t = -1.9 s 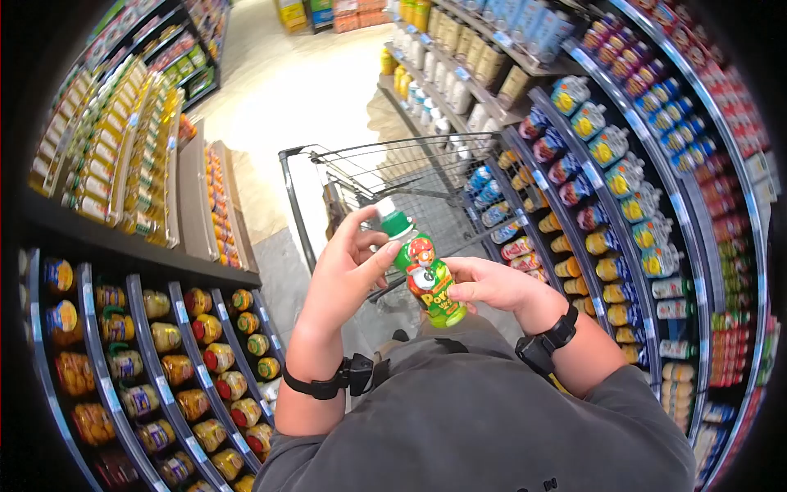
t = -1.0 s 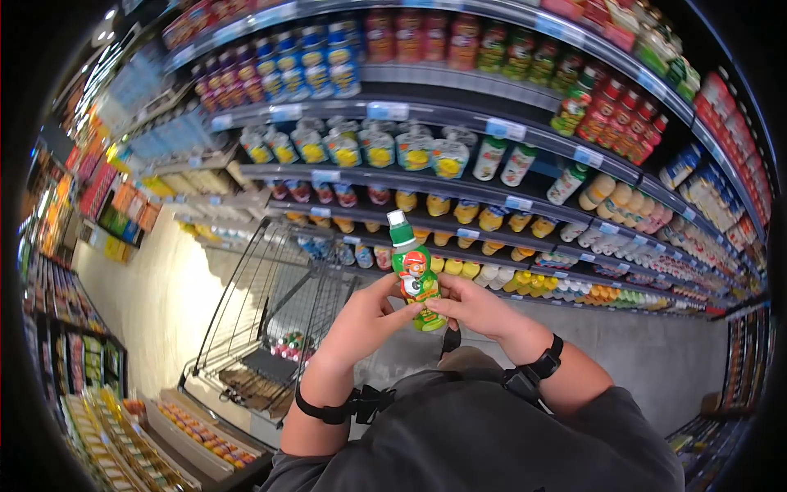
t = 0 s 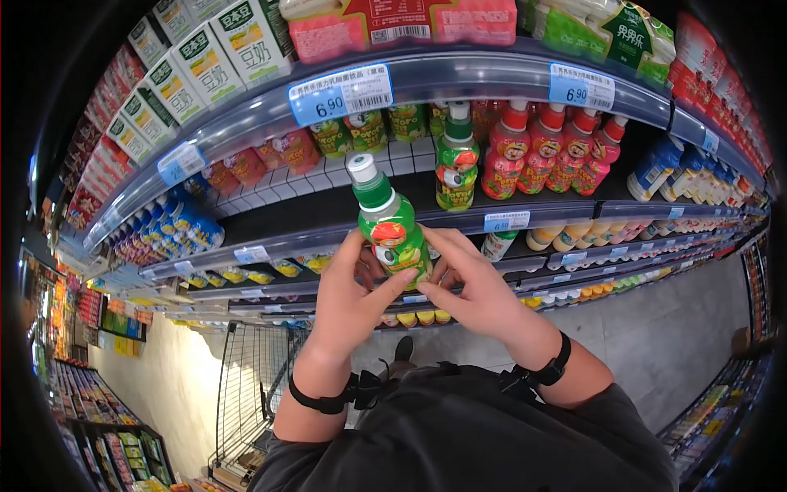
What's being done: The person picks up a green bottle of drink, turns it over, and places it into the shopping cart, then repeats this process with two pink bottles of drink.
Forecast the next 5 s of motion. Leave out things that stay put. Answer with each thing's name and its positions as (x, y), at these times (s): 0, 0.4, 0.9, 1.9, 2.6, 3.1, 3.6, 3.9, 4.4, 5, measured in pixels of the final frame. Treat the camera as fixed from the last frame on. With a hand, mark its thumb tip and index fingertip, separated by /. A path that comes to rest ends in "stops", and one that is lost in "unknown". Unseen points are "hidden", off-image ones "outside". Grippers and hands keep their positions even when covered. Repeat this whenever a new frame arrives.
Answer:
green drink bottle: (392, 231) (378, 171) (397, 170) (411, 173) stops
left hand: (410, 274)/(386, 237) (395, 209)/(373, 173) (406, 204)/(383, 170) (397, 218)/(378, 177) (281, 342)/(265, 322) (203, 461)/(191, 452) outside outside (249, 474)/(245, 470) (278, 427)/(278, 427)
right hand: (424, 289)/(418, 225) (416, 261)/(411, 183) (421, 263)/(419, 185) (509, 327)/(493, 290) (440, 367)/(418, 343) (306, 446)/(287, 433) (252, 489)/(241, 481) (249, 488)/(240, 481) (244, 444)/(244, 441) (278, 418)/(283, 414)

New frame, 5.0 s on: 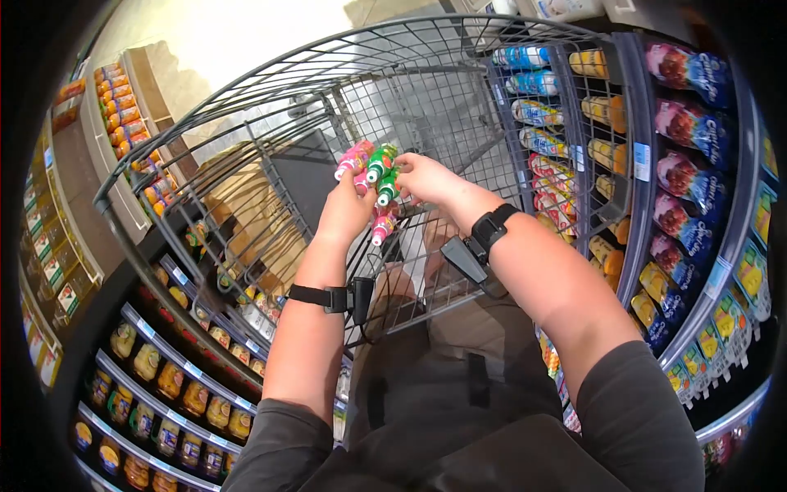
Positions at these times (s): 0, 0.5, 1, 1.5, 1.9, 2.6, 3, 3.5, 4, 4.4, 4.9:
green drink bottle: (380, 161) (381, 158) (385, 155) (394, 207) (364, 439) outside outside (598, 484) (623, 483) (670, 483) (687, 464)
left hand: (371, 191)/(359, 175) (383, 169)/(368, 163) (387, 163)/(374, 161) (355, 238)/(351, 210) (284, 471)/(302, 454) outside outside outside/(596, 484) (606, 490)/(621, 481) (658, 482)/(674, 475) (676, 462)/(688, 457)
right hand: (394, 179)/(393, 165) (387, 172)/(382, 157) (396, 172)/(389, 156) (422, 229)/(415, 166) (406, 452)/(390, 407) outside outside outside/(587, 479) (601, 488)/(620, 479) (637, 490)/(659, 487) (653, 475)/(674, 471)

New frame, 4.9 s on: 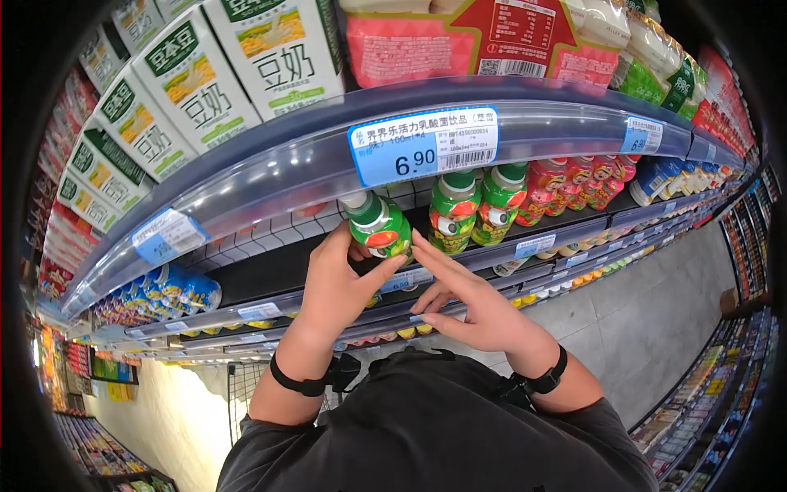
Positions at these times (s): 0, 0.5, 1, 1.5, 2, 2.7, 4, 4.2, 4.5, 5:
green drink bottle: (378, 226) (395, 219) (403, 218) (406, 223) stops
left hand: (398, 260)/(378, 232) (413, 256)/(381, 228) (418, 257)/(384, 229) (361, 333)/(338, 309) (326, 473)/(309, 464) outside outside outside (297, 479)/(296, 477) (310, 454)/(309, 453)
right hand: (432, 318)/(414, 247) (443, 321)/(425, 252) (489, 337)/(469, 283) (539, 370)/(524, 340) (505, 414)/(482, 401) outside outside (273, 490)/(273, 486) (291, 459)/(296, 456) (312, 447)/(315, 443)

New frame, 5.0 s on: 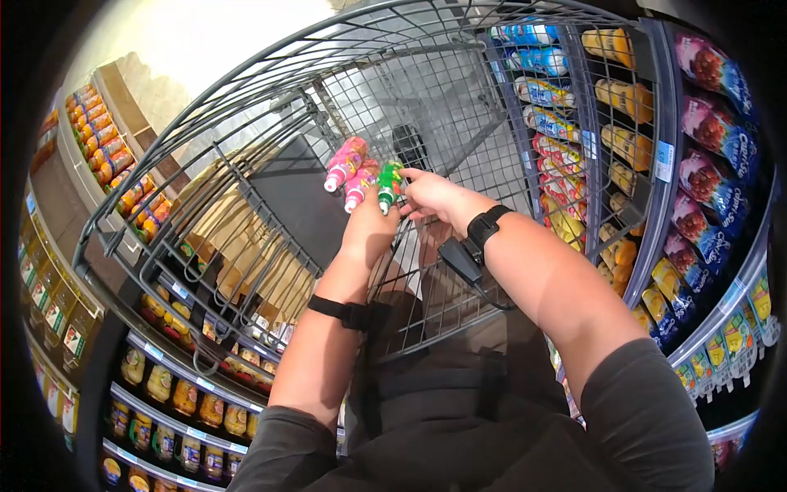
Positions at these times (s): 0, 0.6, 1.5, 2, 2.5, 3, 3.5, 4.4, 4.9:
green drink bottle: (390, 184) (399, 182) outside outside outside (608, 476) (631, 475) (692, 467) (694, 458)
left hand: (395, 207)/(378, 183) (397, 198)/(382, 179) outside outside outside (588, 489)/(605, 476) (613, 482)/(630, 473) (684, 461)/(697, 457) (685, 454)/(700, 447)
right hand: (406, 193)/(397, 173) (410, 193)/(403, 167) outside/(343, 486) outside outside (585, 484)/(598, 467) (609, 481)/(627, 467) (659, 475)/(680, 470) (658, 468)/(680, 463)

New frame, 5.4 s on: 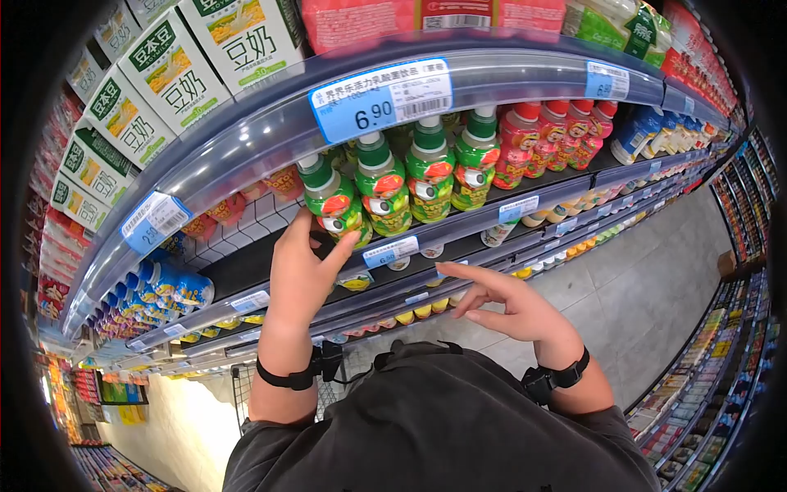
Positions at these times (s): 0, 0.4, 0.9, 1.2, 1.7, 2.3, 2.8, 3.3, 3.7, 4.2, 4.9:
pink drink bottle: (316, 455) (316, 455) (316, 455) (316, 455) (316, 455) (316, 455) (316, 455) (316, 455) (313, 453) (312, 451) (294, 484)
left hand: (355, 237)/(328, 213) (313, 295)/(286, 269) (279, 453)/(260, 444) outside outside outside outside (308, 465)/(307, 467) (312, 456)/(310, 459) (309, 455)/(312, 459) outside/(285, 491)
right hand: (469, 319)/(446, 268) (516, 339)/(500, 299) (459, 385)/(429, 370) (423, 424)/(393, 412) outside outside outside (305, 458)/(308, 457) (318, 449)/(316, 445) (318, 449)/(316, 444) (303, 480)/(292, 474)

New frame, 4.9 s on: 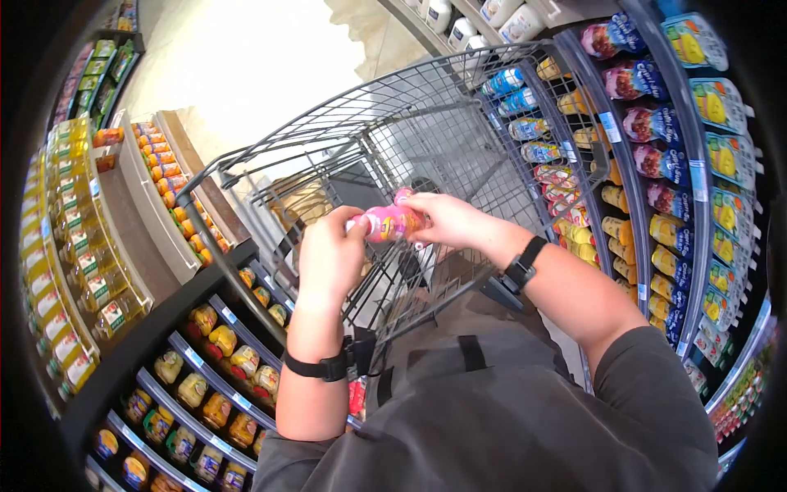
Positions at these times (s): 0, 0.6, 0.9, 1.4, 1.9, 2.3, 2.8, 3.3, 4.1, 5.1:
pink drink bottle: (391, 223) (368, 472) outside (613, 488) (671, 446) (695, 430) (730, 415) hidden hidden hidden
left hand: (361, 220)/(359, 216) (295, 474)/(310, 459) outside outside/(584, 488) (647, 464)/(656, 449) (674, 446)/(686, 429) (713, 426)/(729, 408) unknown
right hand: (410, 236)/(400, 202) (408, 468)/(383, 436) outside/(441, 464) outside/(593, 463) (646, 455)/(656, 435) (670, 444)/(684, 422) (705, 427)/(726, 408) unknown

